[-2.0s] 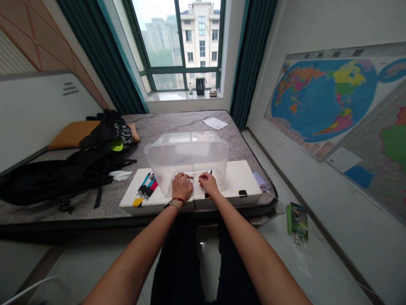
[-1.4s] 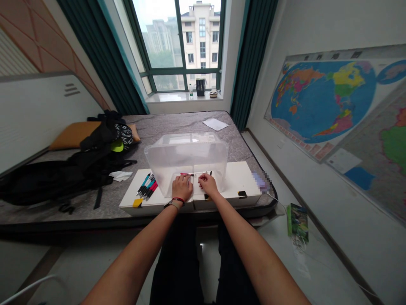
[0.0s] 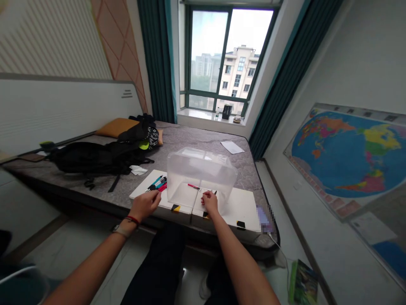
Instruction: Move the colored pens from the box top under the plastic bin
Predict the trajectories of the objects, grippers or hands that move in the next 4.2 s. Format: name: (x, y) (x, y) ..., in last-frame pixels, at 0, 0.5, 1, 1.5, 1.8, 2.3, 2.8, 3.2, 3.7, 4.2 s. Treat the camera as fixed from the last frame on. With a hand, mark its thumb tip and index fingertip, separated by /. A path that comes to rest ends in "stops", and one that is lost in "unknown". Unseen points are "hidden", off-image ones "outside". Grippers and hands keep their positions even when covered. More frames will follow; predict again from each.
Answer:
teal pen with black grip: (155, 182) (155, 180) (149, 177) (201, 194) stops
left hand: (161, 194)/(160, 196) (156, 184)/(155, 182) (154, 181)/(153, 177) (196, 194)/(201, 191) (196, 195)/(197, 193) stops
right hand: (204, 196)/(204, 195) (206, 195)/(207, 191) (205, 194)/(205, 193) (207, 189)/(204, 196) (207, 188)/(204, 196) (208, 189)/(205, 195) (205, 188)/(204, 198) (208, 188)/(206, 198) stops

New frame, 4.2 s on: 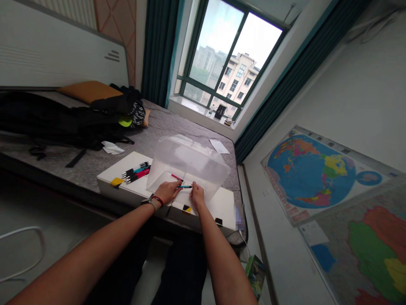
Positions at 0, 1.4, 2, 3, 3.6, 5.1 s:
teal pen with black grip: (185, 187) (185, 187) (180, 181) (180, 186) (182, 186) (184, 186)

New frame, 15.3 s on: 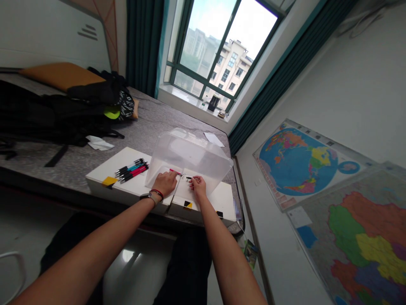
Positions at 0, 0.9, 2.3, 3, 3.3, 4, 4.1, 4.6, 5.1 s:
left hand: (176, 178)/(177, 176) (179, 182)/(182, 179) (175, 178)/(178, 172) (177, 179)/(184, 176) (180, 181)/(183, 175) (178, 182)/(185, 180) (178, 183)/(185, 181) (178, 178)/(180, 169) (179, 180)/(183, 171)
right hand: (192, 178)/(194, 178) (189, 179)/(189, 181) (192, 178)/(192, 179) (190, 179)/(191, 178) (190, 179)/(190, 180) (183, 181)/(182, 180) (183, 181)/(182, 182) (190, 178)/(191, 177) (186, 182)/(187, 181)

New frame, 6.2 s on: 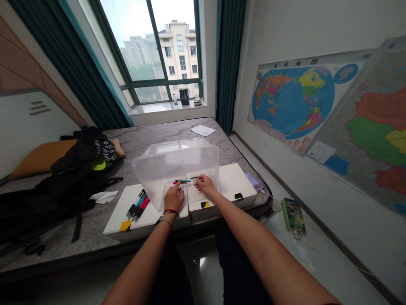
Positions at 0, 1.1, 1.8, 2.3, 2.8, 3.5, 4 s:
left hand: (181, 189)/(180, 180) (181, 189)/(181, 181) (179, 190)/(181, 178) (182, 191)/(183, 189) (181, 193)/(184, 190) (144, 208)/(136, 212) (143, 209)/(138, 211)

